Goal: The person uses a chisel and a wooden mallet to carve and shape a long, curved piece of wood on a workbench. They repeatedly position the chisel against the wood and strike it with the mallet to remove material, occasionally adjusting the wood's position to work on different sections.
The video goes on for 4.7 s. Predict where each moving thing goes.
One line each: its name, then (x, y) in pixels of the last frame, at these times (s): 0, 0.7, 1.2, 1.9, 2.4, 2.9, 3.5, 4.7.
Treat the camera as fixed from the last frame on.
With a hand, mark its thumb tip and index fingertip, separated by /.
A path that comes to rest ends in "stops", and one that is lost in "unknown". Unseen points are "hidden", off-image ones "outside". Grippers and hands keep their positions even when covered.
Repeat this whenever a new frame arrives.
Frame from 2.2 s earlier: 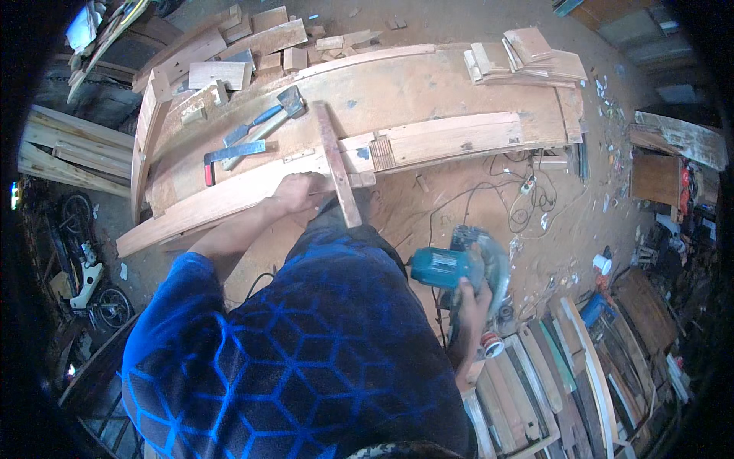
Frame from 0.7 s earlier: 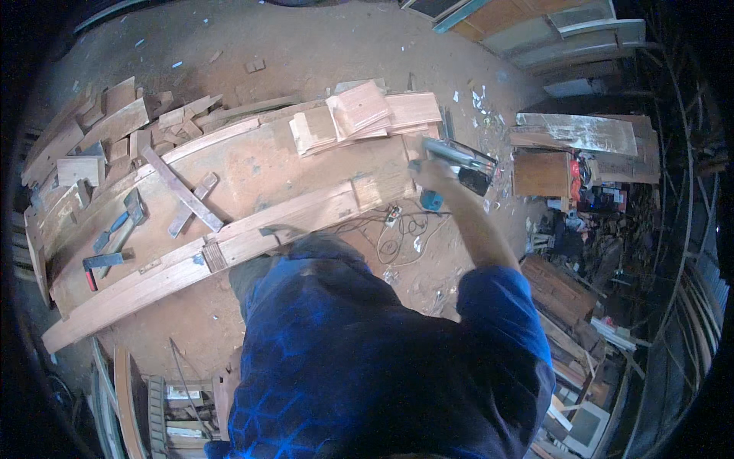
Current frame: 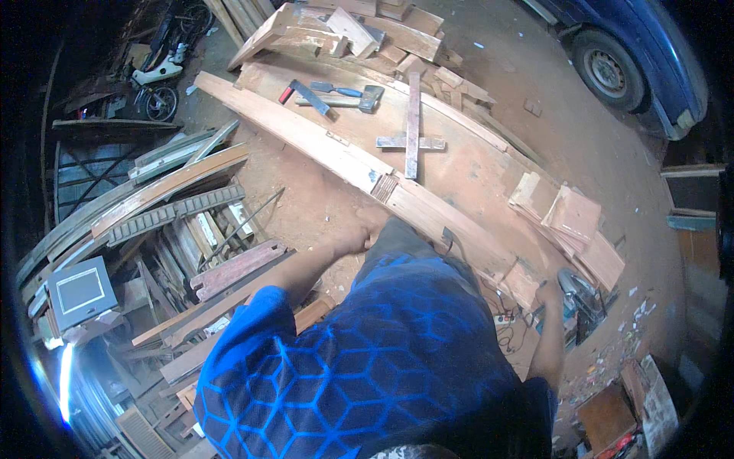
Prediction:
wooden-handled hatchet: (353, 101) (363, 95) (367, 97) (340, 165) (342, 163) (367, 181) (399, 219) (400, 240)
left hand: (374, 247)/(376, 233) (355, 102)/(357, 93) (374, 102)/(372, 92) (354, 134)/(357, 130) (353, 135)/(353, 132) (355, 137)/(355, 133) (365, 151)/(370, 146) (377, 186)/(385, 182)
right hand: (541, 293)/(546, 289) (439, 281)/(451, 276) (380, 142)/(401, 139) (331, 178)/(348, 162) (335, 176)/(355, 163) (357, 185)/(378, 177) (405, 217)/(399, 218) (410, 239)/(404, 240)

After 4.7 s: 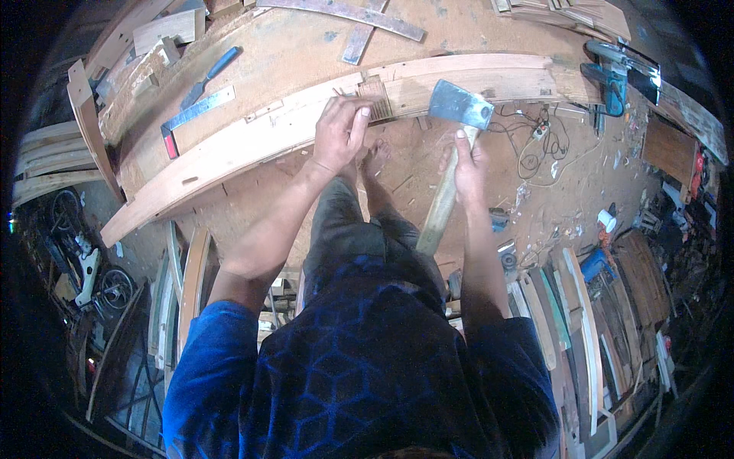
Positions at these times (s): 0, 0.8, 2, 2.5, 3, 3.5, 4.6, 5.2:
wooden-handled hatchet: (455, 142) (416, 133) (413, 115) (399, 143) (341, 153) (365, 144) (355, 146) (356, 146)
left hand: (367, 114)/(368, 102) (304, 98)/(294, 89) (304, 99)/(297, 92) (305, 99)/(295, 92) (304, 97)/(296, 89) stops
right hand: (459, 132)/(449, 140) (408, 124)/(407, 135) (399, 112)/(396, 113) (392, 143)/(398, 137) (338, 171)/(347, 128) (353, 154)/(370, 116) (342, 154)/(365, 118) (346, 147)/(369, 113)

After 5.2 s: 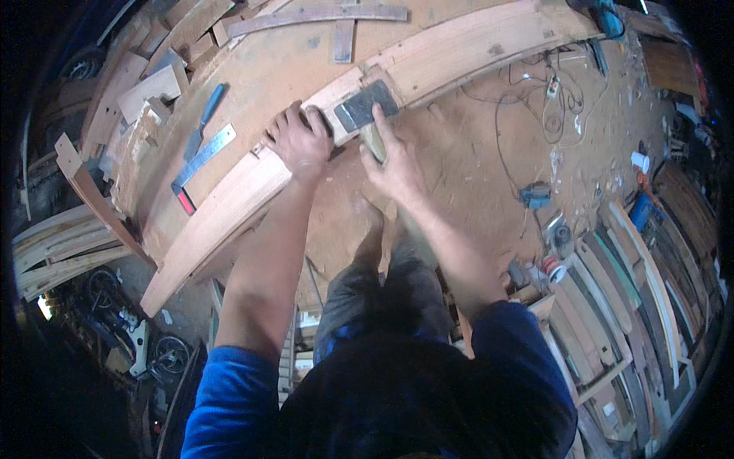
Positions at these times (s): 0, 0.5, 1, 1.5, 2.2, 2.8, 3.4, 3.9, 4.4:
wooden-handled hatchet: (377, 142) (401, 148) (432, 122) (447, 103) (509, 182) (440, 123) (497, 135) (486, 155) (407, 126)
blue-handled chisel: (204, 120) (204, 120) (204, 120) (204, 120) (204, 120) (204, 120) (204, 120) (204, 120) (190, 100)
left hand: (312, 106)/(297, 100) (312, 108)/(298, 104) (311, 109)/(297, 104) (313, 108)/(299, 102) (399, 127)/(377, 107) (334, 96)/(322, 84) (422, 142)/(407, 118) (286, 92)/(277, 83) (211, 98)/(208, 75)
right hand: (367, 147)/(381, 104) (387, 146)/(395, 126) (418, 108)/(423, 123) (424, 100)/(428, 109) (501, 168)/(503, 180) (424, 108)/(431, 115) (491, 118)/(493, 133) (476, 134)/(482, 148) (397, 114)/(415, 127)

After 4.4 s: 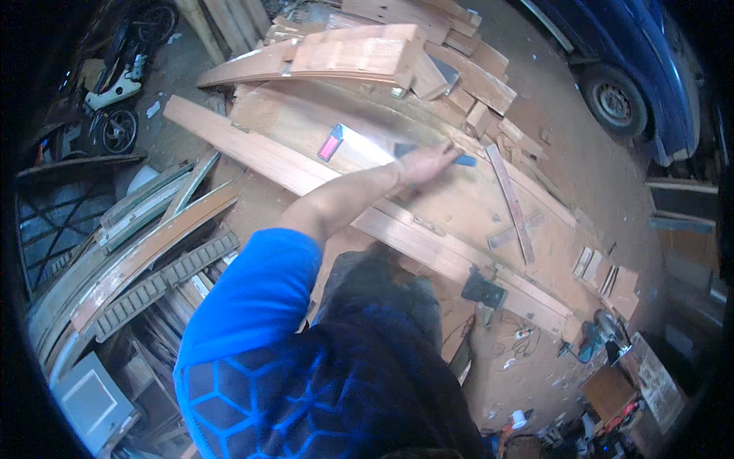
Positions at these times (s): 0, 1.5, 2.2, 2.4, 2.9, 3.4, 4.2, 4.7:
wooden-handled hatchet: (476, 312) (281, 74) (301, 79) (300, 68) (302, 86) (293, 86) (296, 89) (302, 97)
blue-handled chisel: (442, 156) (269, 95) (268, 96) (265, 94) (269, 98) (269, 98) (262, 94) (275, 97)
left hand: (442, 167)/(458, 155) (277, 66)/(292, 78) (278, 67)/(291, 80) (274, 66)/(288, 80) (278, 70)/(293, 82) (277, 68)/(295, 81) (286, 76)/(288, 92) (298, 76)/(304, 90)
right hand: (480, 306)/(476, 315) (276, 60)/(296, 66) (299, 62)/(310, 73) (300, 51)/(307, 61) (298, 71)/(309, 81) (291, 70)/(303, 80) (295, 76)/(298, 89) (299, 87)/(305, 99)

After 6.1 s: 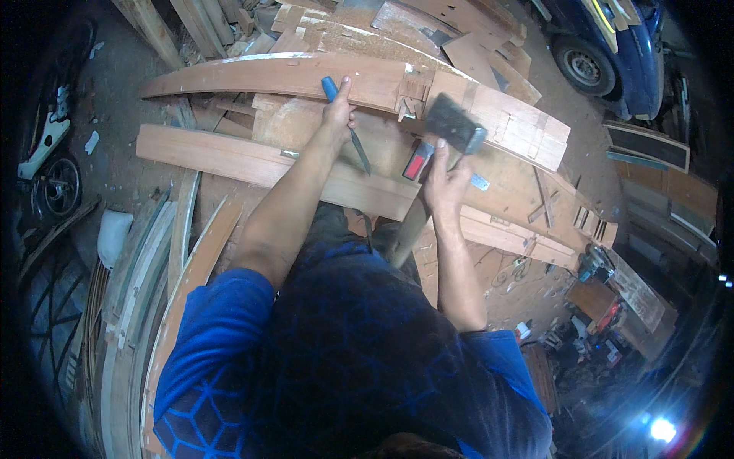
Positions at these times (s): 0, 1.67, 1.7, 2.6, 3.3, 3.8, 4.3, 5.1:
wooden-handled hatchet: (443, 157) (483, 192) (483, 189) (548, 250) (536, 294) (551, 302) (558, 289) (586, 288)
blue-handled chisel: (346, 123) (384, 119) (384, 122) (361, 169) (510, 249) (536, 285) (543, 255) (548, 255)
left hand: (347, 78)/(355, 98) (418, 96)/(395, 93) (418, 96)/(395, 93) (393, 152)/(379, 137) (522, 231)/(519, 225) (546, 290)/(544, 282) (552, 263)/(550, 258) (560, 257)/(554, 256)
right hand: (441, 142)/(437, 142) (479, 179)/(479, 191) (480, 176)/(480, 188) (550, 243)/(545, 246) (530, 300)/(530, 295) (546, 301)/(545, 299) (553, 288)/(550, 289) (584, 283)/(576, 282)

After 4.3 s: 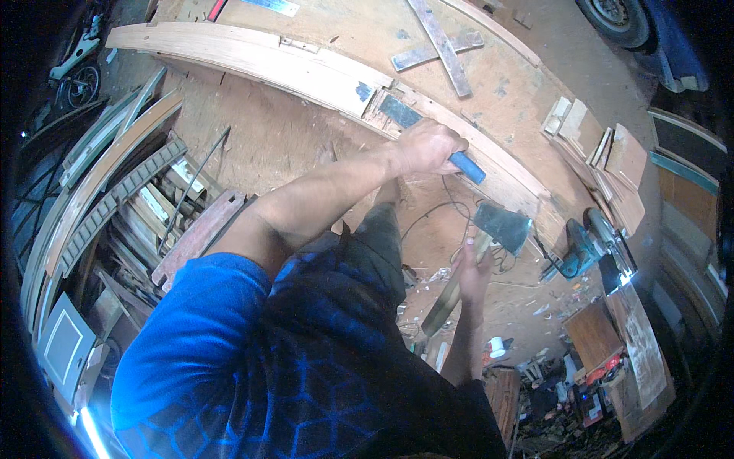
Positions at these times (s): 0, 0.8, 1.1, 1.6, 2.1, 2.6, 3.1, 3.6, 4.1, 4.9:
wooden-handled hatchet: (484, 248) (542, 253) (499, 221) (530, 241) (487, 204) (542, 283) (480, 215) (486, 221) (500, 231) (492, 230)
blue-handled chisel: (431, 139) (434, 131) (431, 129) (433, 136) (426, 126) (428, 145) (418, 141) (422, 144) (422, 142) (415, 142)
left hand: (458, 166)/(454, 153) (471, 147)/(455, 142) (467, 145)/(452, 138) (464, 152)/(459, 144) (457, 147)/(453, 138) (454, 164)/(454, 154) (448, 161)/(445, 155) (451, 160)/(449, 153) (446, 160)/(449, 150) (441, 160)/(440, 152)
right hand: (470, 240)/(466, 243) (536, 234)/(518, 228) (484, 207)/(476, 214) (515, 222)/(503, 222) (474, 194)/(465, 202) (537, 263)/(526, 255) (462, 200)/(454, 211) (482, 218)/(470, 223) (479, 208)/(469, 217) (474, 217)/(464, 227)

